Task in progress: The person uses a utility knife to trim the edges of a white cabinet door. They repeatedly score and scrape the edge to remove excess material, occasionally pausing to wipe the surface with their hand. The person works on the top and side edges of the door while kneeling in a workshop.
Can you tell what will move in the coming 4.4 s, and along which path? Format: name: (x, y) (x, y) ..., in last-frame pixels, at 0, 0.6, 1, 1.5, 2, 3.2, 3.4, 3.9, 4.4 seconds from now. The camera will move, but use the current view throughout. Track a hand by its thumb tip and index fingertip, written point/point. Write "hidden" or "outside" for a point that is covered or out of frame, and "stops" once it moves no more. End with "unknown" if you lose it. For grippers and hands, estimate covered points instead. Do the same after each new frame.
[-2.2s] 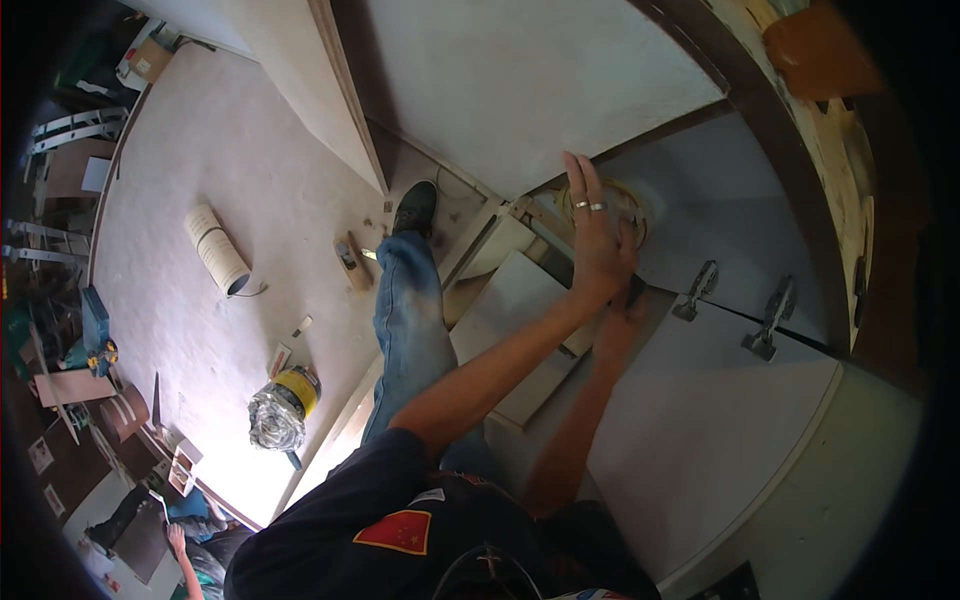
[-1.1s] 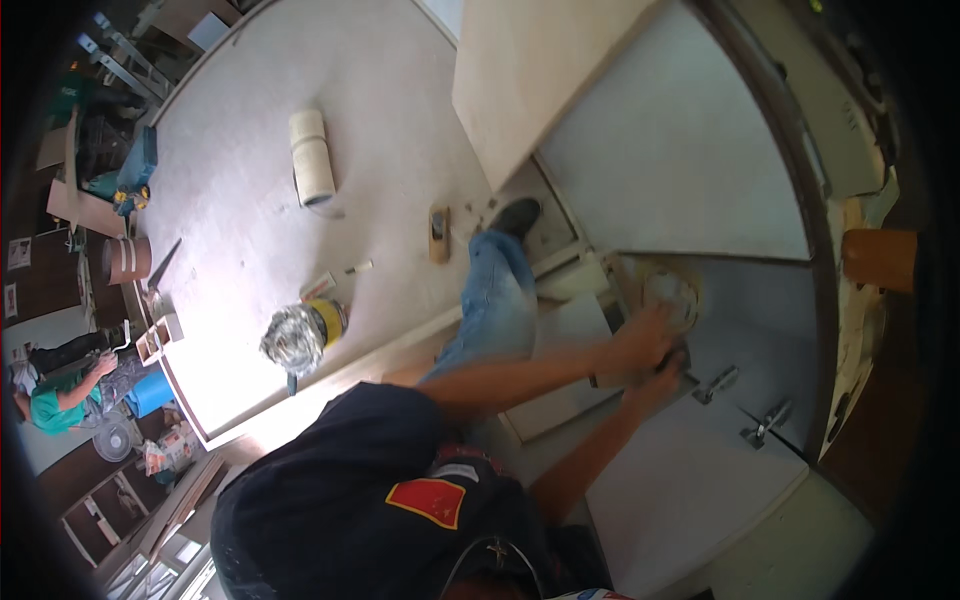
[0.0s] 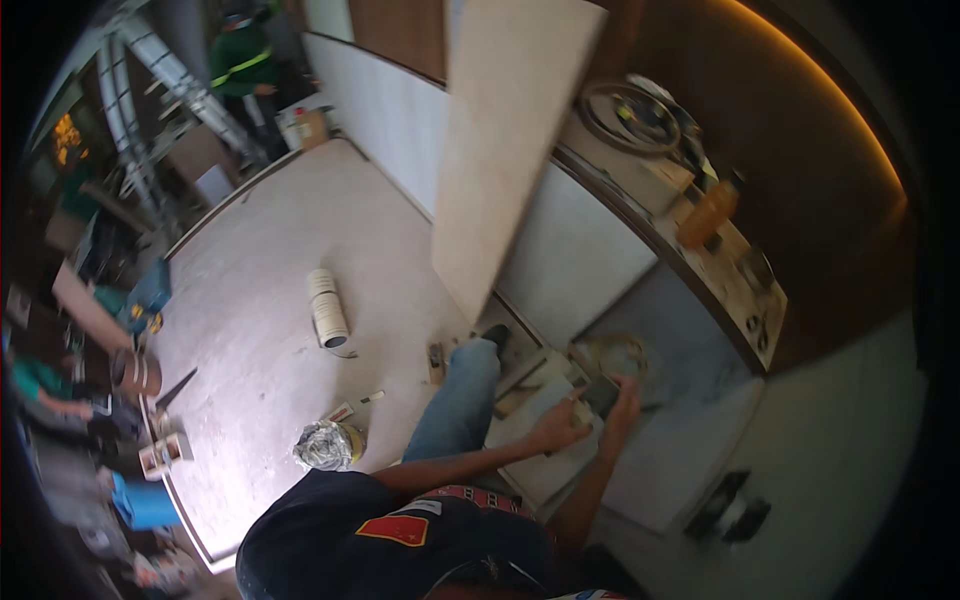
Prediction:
flat metal blade with tape-wrapped handle: (591, 403) (569, 414) (559, 421) (530, 430) (460, 367) (423, 340) (418, 345) (407, 356) (408, 359)
left hand: (588, 427)/(581, 386) (568, 438)/(562, 401) (562, 445)/(556, 402) (539, 452)/(534, 404) (476, 391)/(460, 342) (430, 349)/(417, 333) (426, 354)/(412, 337) (414, 366)/(405, 350) (409, 369)/(405, 354)
right hand: (629, 383)/(612, 379) (637, 387)/(621, 383) (628, 378)/(615, 376) (647, 376)/(636, 373) (753, 267)/(756, 264) unknown

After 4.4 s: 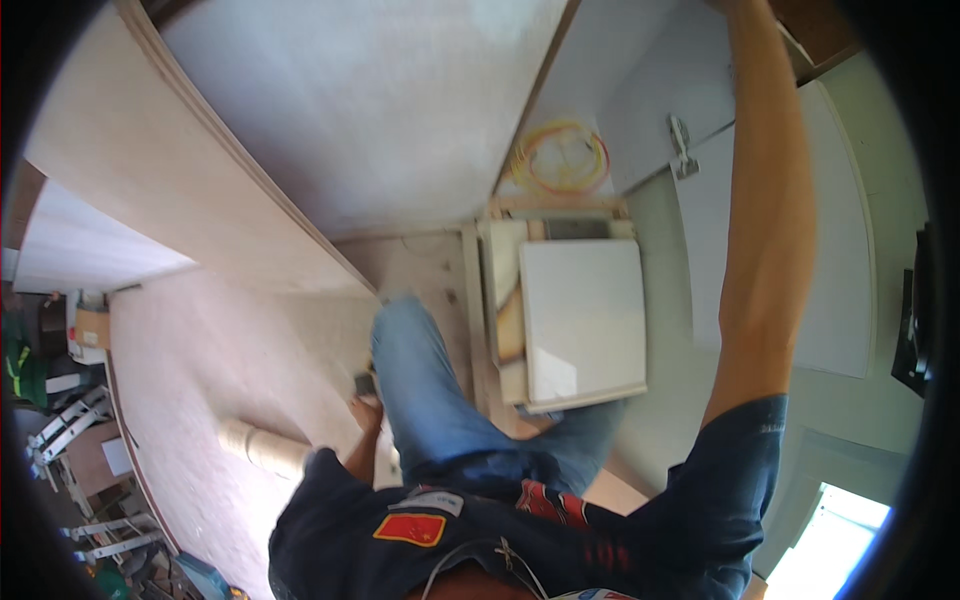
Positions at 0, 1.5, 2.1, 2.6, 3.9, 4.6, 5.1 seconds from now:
small black sanding block: hidden (574, 42) (560, 40) (555, 28) (571, 12) outside outside
left hand: (378, 397)/(358, 388) outside outside outside outside outside outside

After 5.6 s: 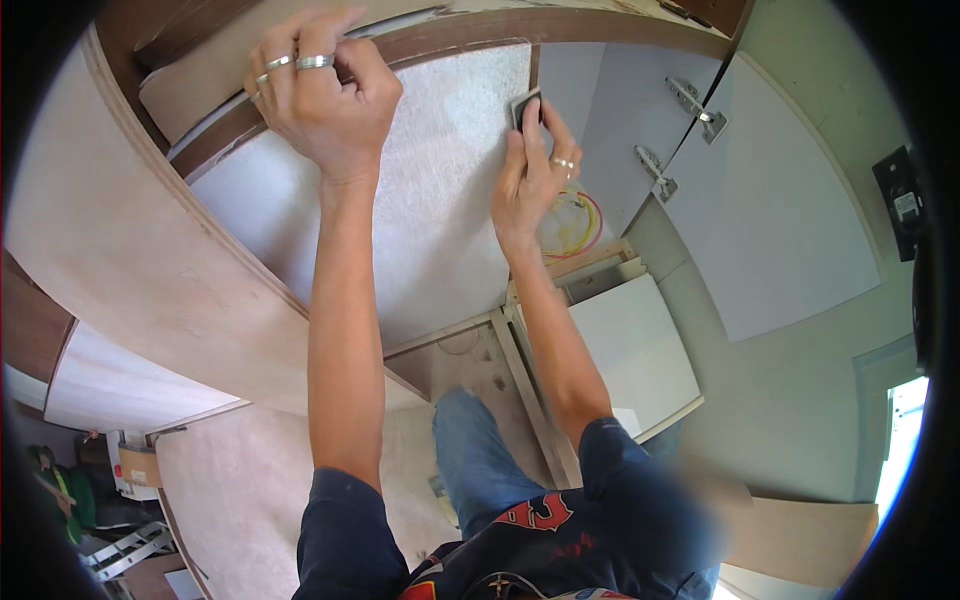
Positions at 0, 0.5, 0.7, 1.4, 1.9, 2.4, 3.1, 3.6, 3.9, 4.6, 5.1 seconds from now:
small black sanding block: (526, 109) (513, 67) (512, 85) (516, 70) (521, 145) (503, 116) (508, 175) (506, 148) (500, 178) (504, 241) (501, 283)
left hand: (325, 40)/(355, 16) (324, 43)/(347, 20) (317, 37)/(350, 13) (323, 42)/(350, 18) (322, 41)/(349, 18) (305, 40)/(341, 16) (307, 30)/(343, 9) (305, 31)/(340, 10) (306, 35)/(342, 16) (294, 28)/(334, 15) (295, 24)/(328, 20)
right hand: (507, 126)/(522, 95) (495, 105)/(511, 71) (496, 110)/(514, 77) (500, 107)/(513, 73) (503, 156)/(515, 129) (494, 156)/(507, 128) (478, 195)/(513, 167) (463, 186)/(518, 158) (457, 210)/(514, 187) (474, 259)/(510, 249) (490, 284)/(512, 276)

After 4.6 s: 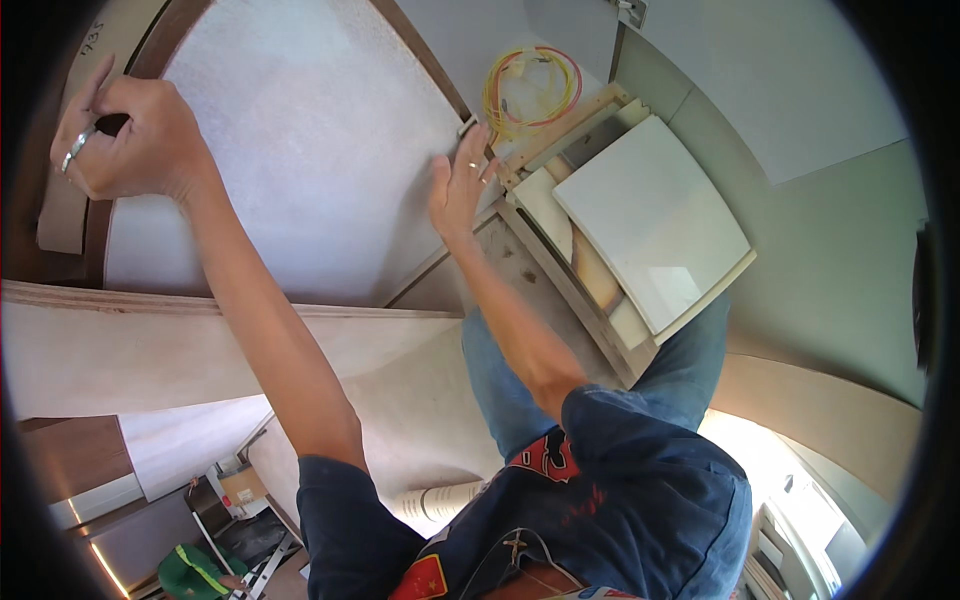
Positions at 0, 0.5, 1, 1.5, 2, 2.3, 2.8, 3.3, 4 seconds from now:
small black sanding block: (470, 129) (492, 172) (484, 171) (486, 171) (484, 173) (491, 169) (492, 172) (496, 176) (481, 160)
left hand: (99, 100)/(121, 61) (99, 95)/(126, 64) (90, 103)/(117, 69) (94, 99)/(118, 63) (88, 94)/(109, 90) (103, 92)/(126, 109) (98, 89)/(122, 127) unknown
right hand: (442, 161)/(482, 135) (480, 178)/(502, 161) (469, 180)/(493, 160) (470, 179)/(496, 163) (470, 182)/(496, 161) (470, 178)/(498, 154) (469, 177)/(496, 154) (472, 181)/(500, 157) (461, 184)/(490, 153)

